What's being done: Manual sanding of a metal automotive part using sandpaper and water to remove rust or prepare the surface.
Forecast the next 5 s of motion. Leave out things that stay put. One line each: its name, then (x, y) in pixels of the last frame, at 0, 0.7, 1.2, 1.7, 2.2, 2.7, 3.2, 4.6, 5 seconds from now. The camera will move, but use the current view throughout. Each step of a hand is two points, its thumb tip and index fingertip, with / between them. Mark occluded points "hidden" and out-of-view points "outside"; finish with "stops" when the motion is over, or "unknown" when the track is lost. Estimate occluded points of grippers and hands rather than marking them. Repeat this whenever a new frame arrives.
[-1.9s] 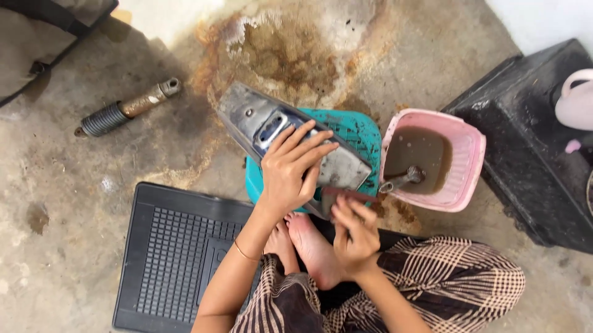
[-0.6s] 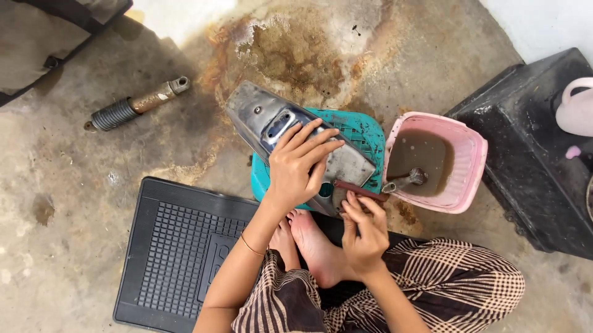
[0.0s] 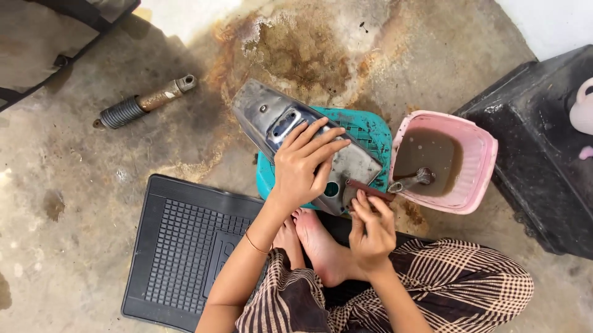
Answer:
reddish-brown folded sandpaper: (363, 191) (366, 183) (372, 170) (348, 206) (380, 163) (354, 190) (348, 203) (355, 192) (344, 204)
right hand: (353, 207)/(352, 202) (366, 194)/(362, 192) (367, 186)/(364, 182) (337, 221)/(337, 217) (377, 178)/(373, 172) (348, 206)/(346, 202) (342, 215)/(341, 212) (341, 208)/(341, 203) (335, 224)/(335, 215)

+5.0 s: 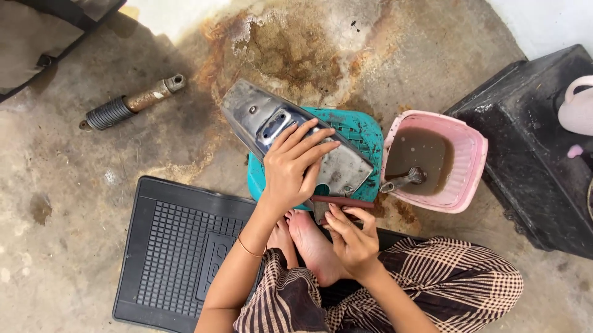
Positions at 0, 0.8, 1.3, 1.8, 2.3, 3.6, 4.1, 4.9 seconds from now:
reddish-brown folded sandpaper: (337, 203) (344, 190) (370, 163) (334, 201) (369, 166) (364, 166) (342, 191) (359, 175)
right hand: (328, 224)/(328, 214) (342, 205)/(341, 203) (364, 182)/(361, 178) (324, 218)/(326, 212) (362, 184)/(360, 177) (363, 181)/(359, 179) (333, 208)/(332, 206) (363, 189)/(360, 191)

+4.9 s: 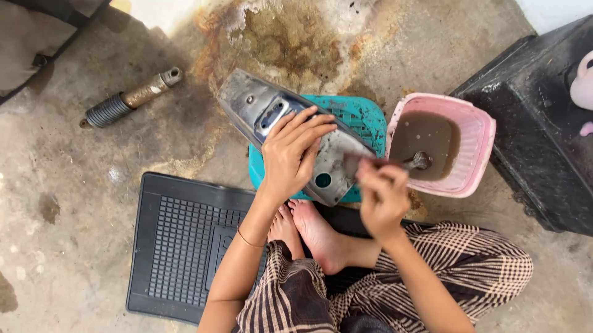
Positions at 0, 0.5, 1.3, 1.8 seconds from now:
reddish-brown folded sandpaper: (362, 162) (341, 183) (363, 158) (342, 184)
right hand: (366, 176)/(363, 178) (335, 200)/(333, 198) (366, 172)/(363, 176) (335, 200)/(332, 198)

